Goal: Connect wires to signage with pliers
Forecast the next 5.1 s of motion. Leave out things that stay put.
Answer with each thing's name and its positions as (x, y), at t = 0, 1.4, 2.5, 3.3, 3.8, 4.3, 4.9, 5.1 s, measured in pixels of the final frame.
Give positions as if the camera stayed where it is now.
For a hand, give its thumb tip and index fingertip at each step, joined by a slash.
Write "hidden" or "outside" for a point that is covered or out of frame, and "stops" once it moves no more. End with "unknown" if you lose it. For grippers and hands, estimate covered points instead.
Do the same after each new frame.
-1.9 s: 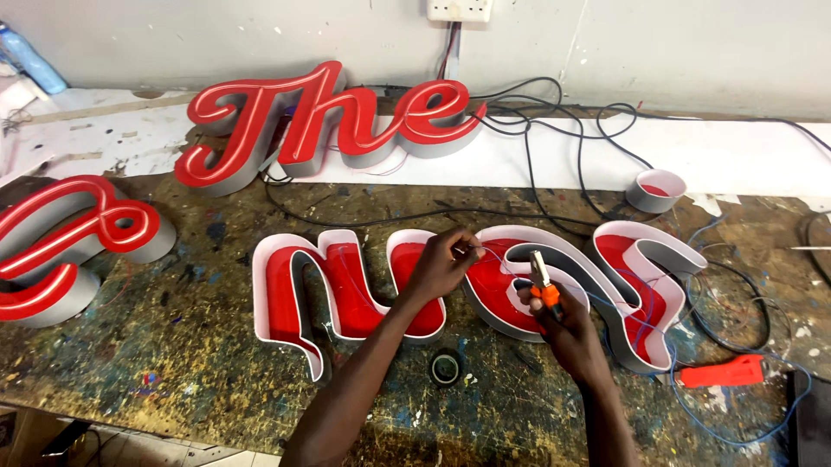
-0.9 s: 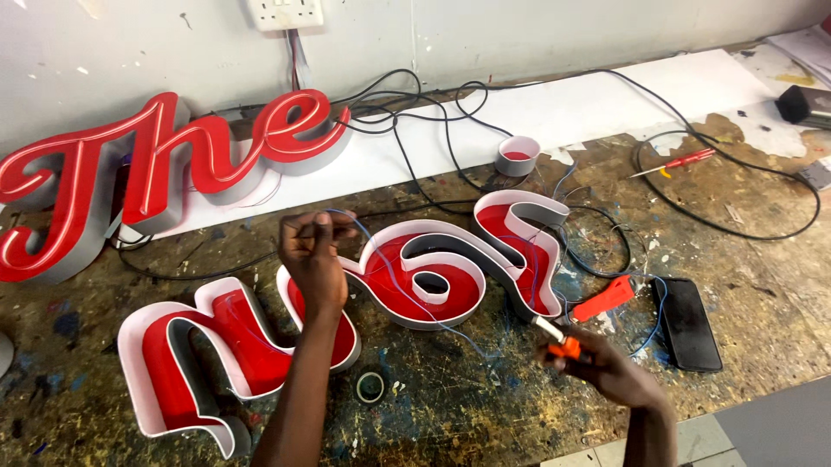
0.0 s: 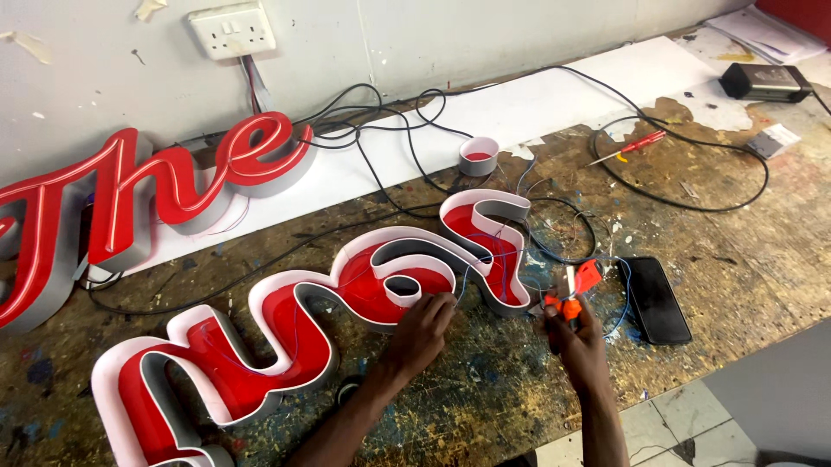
orange-handled pliers: (567, 301) (470, 224) (429, 259) (376, 281) (373, 288) (385, 284) (378, 277) (378, 276)
long thin blue wire: (517, 279) (519, 274) (496, 277) (481, 273) (483, 267) (484, 267) (478, 267) (473, 268)
left hand: (442, 315)/(459, 301) (312, 262)/(311, 262) (335, 245)/(331, 242) (352, 274)/(351, 273) (348, 268)/(353, 268) (364, 260)/(369, 260) (355, 249)/(362, 252) (354, 252)/(359, 253)
right hand: (547, 310)/(545, 298) (458, 224)/(454, 222) (430, 271)/(422, 247) (363, 291)/(360, 287) (351, 300)/(359, 281) (371, 314)/(368, 291) (357, 293)/(353, 283) (355, 289)/(353, 281)

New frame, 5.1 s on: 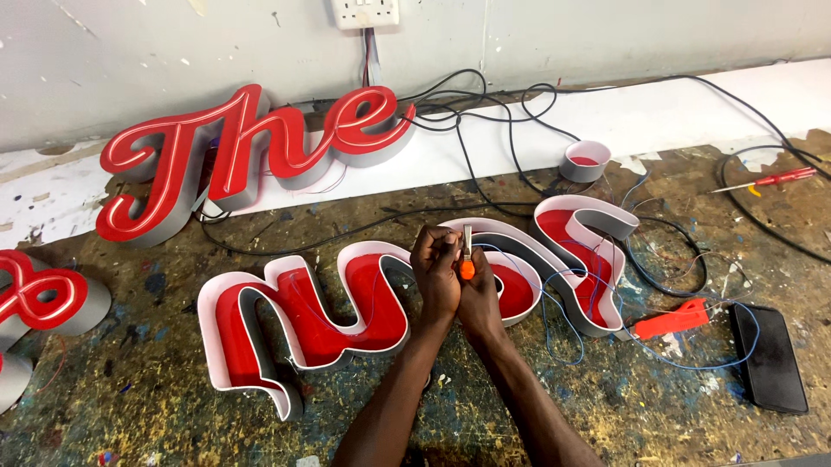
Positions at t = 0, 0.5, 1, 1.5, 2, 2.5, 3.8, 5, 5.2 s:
orange-handled pliers: (466, 263) (470, 266) (477, 269) (475, 266) (480, 271) (464, 322) (448, 336) stops
left hand: (454, 234)/(458, 237) (459, 238)/(463, 240) (474, 237)/(475, 245) (462, 234)/(467, 241) (472, 234)/(475, 236) (437, 221)/(441, 220) (450, 249)/(456, 240) (430, 261)/(430, 211) (413, 240)/(426, 232)
right hand: (443, 272)/(443, 263) (451, 273)/(451, 267) (455, 272)/(459, 268) (452, 271)/(453, 267) (463, 280)/(466, 259) (458, 333)/(455, 304) (498, 266)/(492, 268) (516, 258)/(511, 248) (505, 261)/(500, 248)

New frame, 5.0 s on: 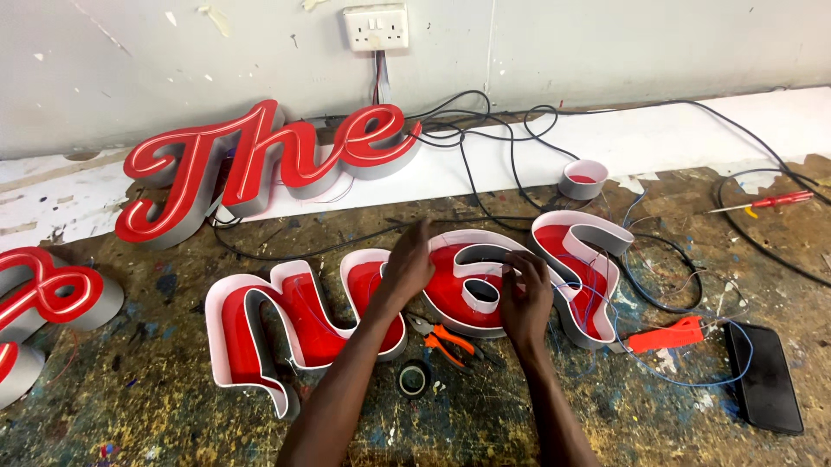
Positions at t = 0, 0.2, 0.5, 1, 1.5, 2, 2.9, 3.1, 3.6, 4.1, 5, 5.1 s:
orange-handled pliers: (444, 341) (444, 341) (444, 341) (444, 341) (444, 341) (444, 341) (444, 341) (444, 341) (444, 341) (437, 337) (478, 325) (481, 304)
long thin blue wire: (580, 288) (582, 293) (578, 290) (576, 290) (580, 290) (564, 288) (566, 285) (565, 284) (560, 280) stops
left hand: (429, 268)/(431, 221) (414, 247)/(427, 241) (418, 256)/(426, 254) (420, 254)/(428, 237) (457, 270)/(466, 267) (440, 281)/(450, 285) (430, 273)/(435, 272) (429, 271)/(434, 272) (428, 282)/(431, 278) stops
right hand: (511, 267)/(507, 258) (501, 270)/(497, 258) (477, 272)/(471, 259) (476, 262)/(469, 260) (471, 269)/(467, 269) (466, 275)/(461, 281) (491, 273)/(480, 274) (473, 279)/(467, 279) (454, 287)/(450, 286) (431, 363)/(428, 323) (463, 337)/(452, 316) (464, 316)/(455, 288)

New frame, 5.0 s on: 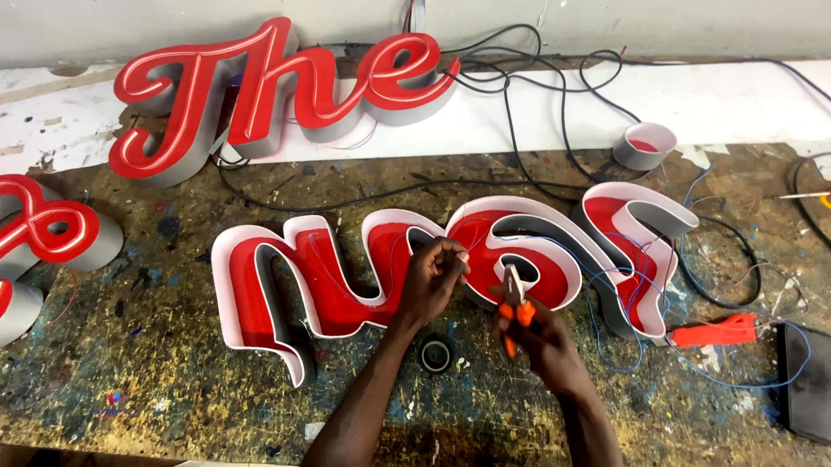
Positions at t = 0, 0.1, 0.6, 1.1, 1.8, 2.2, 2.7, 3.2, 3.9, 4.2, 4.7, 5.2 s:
orange-handled pliers: (515, 309) (523, 288) (483, 270) (485, 270) (516, 258) (509, 259) (507, 262) stops
long thin blue wire: (621, 272) (623, 273) (615, 273) (622, 274) (633, 282) (640, 284) (635, 281) stops
left hand: (465, 257)/(467, 262) (464, 256)/(466, 257) (466, 257)/(471, 260) (471, 259)/(473, 264) (502, 243)/(508, 228) (495, 234)/(493, 241) (480, 233)/(482, 235) (476, 234)/(477, 237) (471, 234)/(476, 237) stops
right hand: (500, 324)/(487, 296) (506, 303)/(496, 268) (475, 285)/(477, 250) (473, 280)/(478, 256) (498, 271)/(501, 235) (496, 271)/(498, 257) (491, 270)/(496, 261) (491, 274)/(496, 252) (493, 274)/(497, 254) stops

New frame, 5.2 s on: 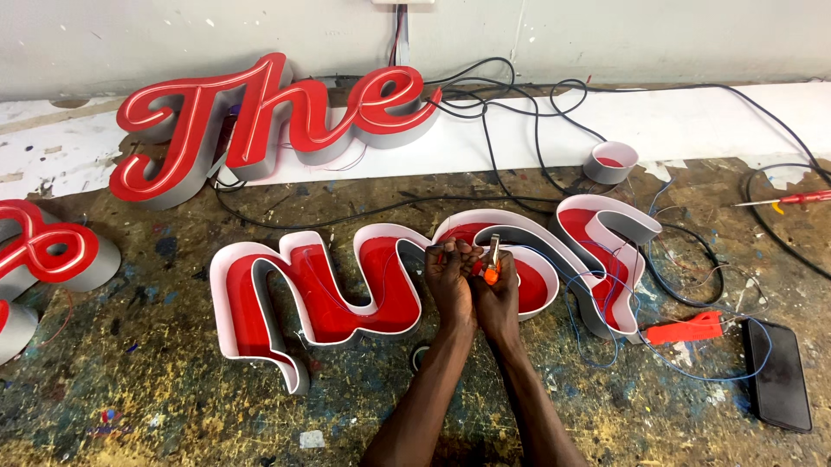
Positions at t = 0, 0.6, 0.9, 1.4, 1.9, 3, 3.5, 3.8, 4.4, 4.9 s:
orange-handled pliers: (491, 270) (497, 270) (498, 269) (501, 268) (517, 273) (496, 290) (510, 286) (514, 277) (492, 289) (497, 298)
right hand: (473, 279)/(481, 262) (473, 277)/(485, 265) (475, 278)/(487, 264) (478, 276)/(491, 264) (494, 261)/(501, 266) (476, 276)/(479, 286) (484, 268)/(481, 272) (489, 268)/(493, 265) (476, 285)/(480, 288) (478, 291)/(486, 301)

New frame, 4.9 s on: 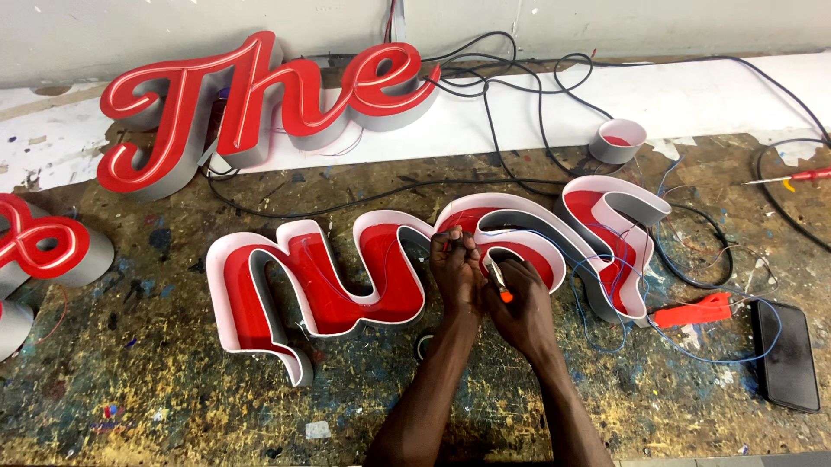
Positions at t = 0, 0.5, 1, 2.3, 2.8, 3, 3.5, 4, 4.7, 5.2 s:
orange-handled pliers: (501, 287) (522, 276) (501, 278) (525, 254) (511, 164) (501, 175) (530, 188) stops
left hand: (458, 231)/(457, 232) (457, 230)/(458, 229) (460, 230)/(461, 230) (455, 231)/(455, 231) (459, 226)/(463, 226) (460, 227)/(466, 227) (467, 226)/(469, 228) (481, 231)/(488, 227) (477, 243)/(482, 231) (484, 233)/(487, 238)
right hand: (482, 280)/(490, 290) (498, 268)/(492, 274) (485, 276)/(483, 276) (502, 247)/(506, 252) (502, 172)/(516, 162) (495, 183)/(507, 169) (500, 211)/(484, 203) (516, 250)/(509, 244) (508, 250)/(501, 249) (517, 243)/(509, 239)

